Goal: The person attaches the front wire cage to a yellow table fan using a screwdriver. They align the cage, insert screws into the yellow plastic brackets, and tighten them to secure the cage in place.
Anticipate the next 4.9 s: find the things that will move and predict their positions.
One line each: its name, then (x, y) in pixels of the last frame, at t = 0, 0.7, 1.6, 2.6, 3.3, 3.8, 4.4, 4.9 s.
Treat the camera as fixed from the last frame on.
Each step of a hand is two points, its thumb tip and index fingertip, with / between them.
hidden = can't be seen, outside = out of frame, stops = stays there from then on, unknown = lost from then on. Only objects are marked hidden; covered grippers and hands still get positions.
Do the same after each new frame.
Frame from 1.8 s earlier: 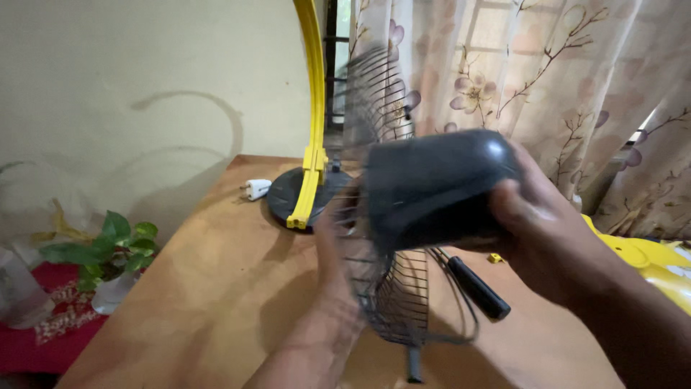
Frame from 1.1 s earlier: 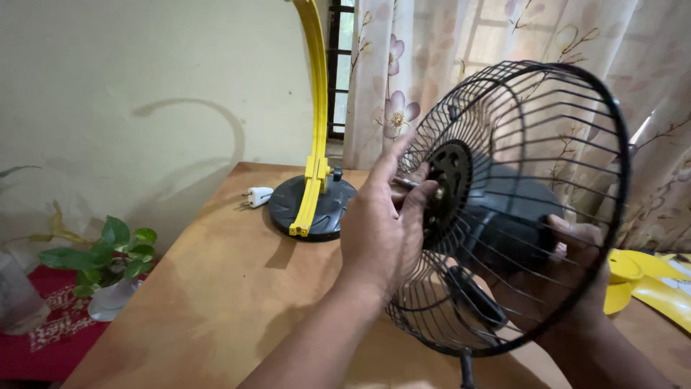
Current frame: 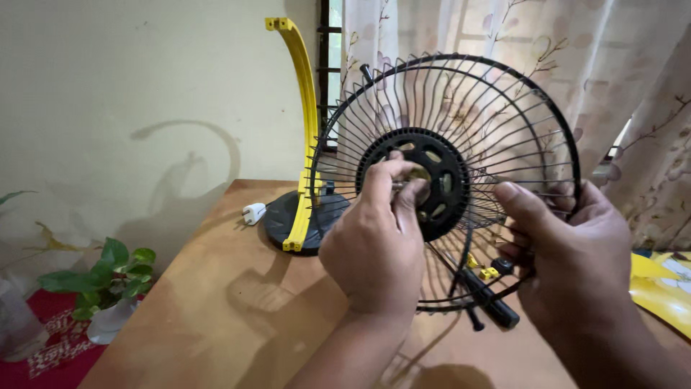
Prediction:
black wire fan cage with motor: (416, 184) (395, 169) (281, 135) (317, 156) (339, 131) (336, 131) (359, 126) (346, 130)
left hand: (418, 177)/(402, 167) (192, 160)/(251, 152) (143, 91)/(149, 118) (191, 101)/(212, 105) (299, 240)/(311, 239) (317, 239)/(330, 235) (307, 233)/(323, 231) (311, 238)/(316, 231)
right hand: (513, 192)/(538, 185) (513, 156)/(536, 176) (378, 183)/(375, 186) (387, 175)/(400, 171) (407, 161)/(414, 162) (403, 159)/(416, 155) (426, 150)/(438, 150) (409, 155)/(422, 153)

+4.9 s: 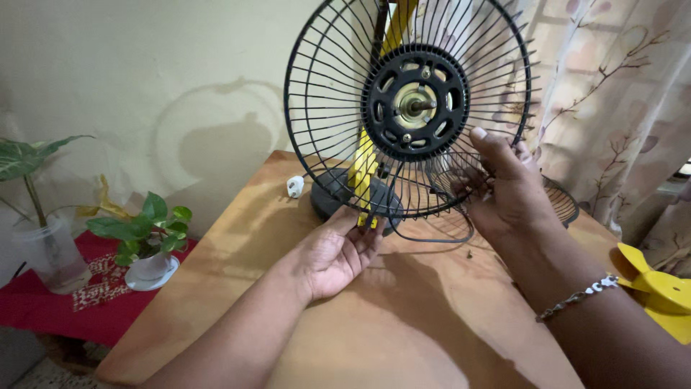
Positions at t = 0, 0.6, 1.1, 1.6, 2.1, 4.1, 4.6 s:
black wire fan cage with motor: (415, 104) (403, 116) (408, 128) (398, 139) (400, 138) (393, 153) (391, 153)
yellow curved fan stand with black base: (364, 162) (360, 163) (357, 162) (352, 172) (348, 169) hidden hidden
left hand: (361, 208)/(366, 203) (364, 217)/(375, 213) (294, 91)/(286, 74) (394, 32)/outside (411, 19)/outside unknown
right hand: (478, 135)/(491, 137) (468, 139)/(481, 141) (475, 150)/(492, 155) (468, 152)/(490, 157) (465, 149)/(481, 153) (460, 155)/(462, 148) (471, 180)/(496, 164)

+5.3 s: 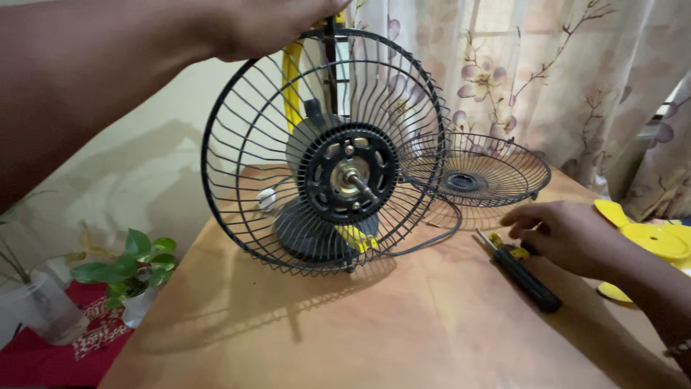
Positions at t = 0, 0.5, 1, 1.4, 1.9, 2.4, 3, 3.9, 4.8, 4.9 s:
small yellow plastic bracket: (496, 239) (497, 238) (518, 186) (474, 268) (455, 73) (343, 23) (337, 29) (339, 19) (335, 24) (331, 21)
left hand: (352, 1)/(341, 24) (352, 2)/(343, 32) outside/(345, 23) (354, 2)/(344, 23) (349, 0)/(339, 23) (347, 3)/(351, 26) outside/(338, 18) (329, 36)/(337, 17) (327, 32)/(319, 11) (324, 36)/outside
right hand: (523, 239)/(510, 224) (500, 240)/(491, 232) (532, 193)/(519, 191) (490, 277)/(487, 269) (461, 93)/(462, 96) (353, 17)/(355, 2) (349, 25)/(356, 21) (349, 12)/(345, 5) (341, 18)/(344, 21) (341, 19)/(346, 22)

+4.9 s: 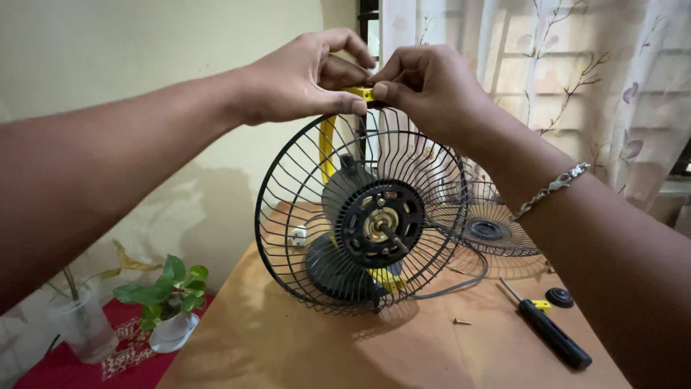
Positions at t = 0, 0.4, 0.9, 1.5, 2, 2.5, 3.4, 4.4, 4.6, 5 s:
small metal screw: (462, 322) (462, 322) (462, 322) (462, 322) (462, 322) (433, 250) (372, 102) (376, 100) stops
left hand: (361, 107)/(364, 75) (362, 106)/(373, 82) (365, 105)/(375, 81) (362, 108)/(377, 94) (359, 107)/(372, 94) (357, 106)/(372, 92) (361, 104)/(365, 62) (363, 103)/(364, 69) stops
right hand: (375, 91)/(379, 93) (373, 95)/(380, 97) (372, 94)/(383, 94) (378, 99)/(396, 91) (498, 274)/(495, 266) (457, 275)/(446, 261) (377, 104)/(383, 98) (380, 107)/(392, 101) (381, 107)/(391, 97) (466, 133)/(488, 113)

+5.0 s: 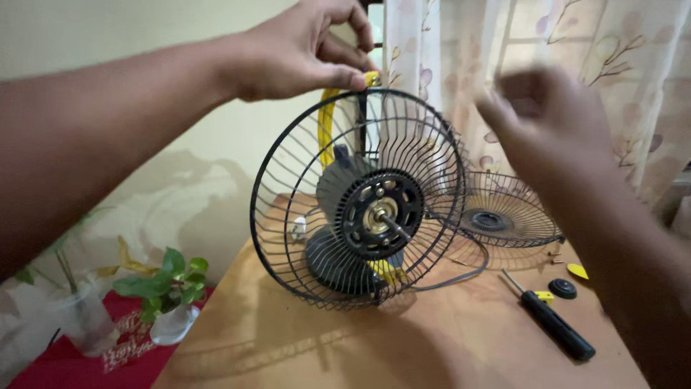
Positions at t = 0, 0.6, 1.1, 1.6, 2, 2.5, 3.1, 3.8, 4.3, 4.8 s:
black-handled screwdriver: (552, 320) (536, 310) (509, 124) (521, 174) (493, 151) (459, 136) (465, 96) (461, 54) (460, 58) (468, 56)
left hand: (361, 82)/(365, 48) (363, 80)/(366, 49) (368, 85)/(378, 69) (368, 86)/(381, 72) (368, 86)/(381, 69) (367, 86)/(381, 72) (367, 87)/(381, 71) (370, 85)/(382, 71) stops
right hand: (474, 113)/(498, 92) (542, 323)/(542, 292) (491, 144)/(506, 125) (500, 185)/(519, 161) (467, 159)/(472, 128) (437, 147)/(442, 116) (447, 116)/(440, 88) (459, 89)/(464, 76) (468, 93)/(481, 92) (450, 86)/(471, 84)

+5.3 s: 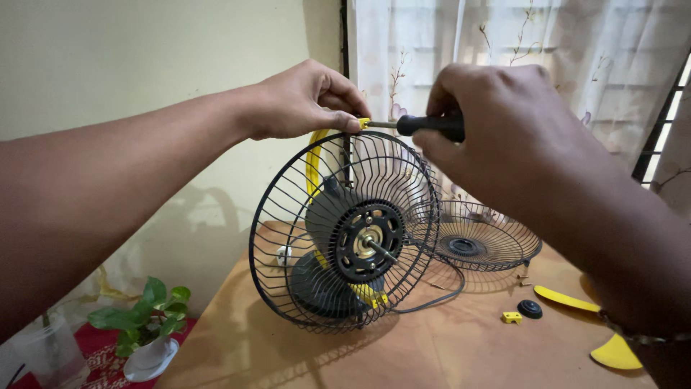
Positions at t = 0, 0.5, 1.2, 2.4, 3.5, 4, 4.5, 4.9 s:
black-handled screwdriver: (430, 126) (429, 124) (431, 118) (435, 122) (434, 139) (426, 130) (435, 142) (434, 144)
right hand: (426, 140)/(443, 123) (420, 126)/(435, 111) (419, 113)/(452, 121) (421, 132)/(432, 115) (425, 158)/(438, 121) (422, 122)/(448, 153) (423, 156)/(444, 137) (420, 153)/(438, 144)

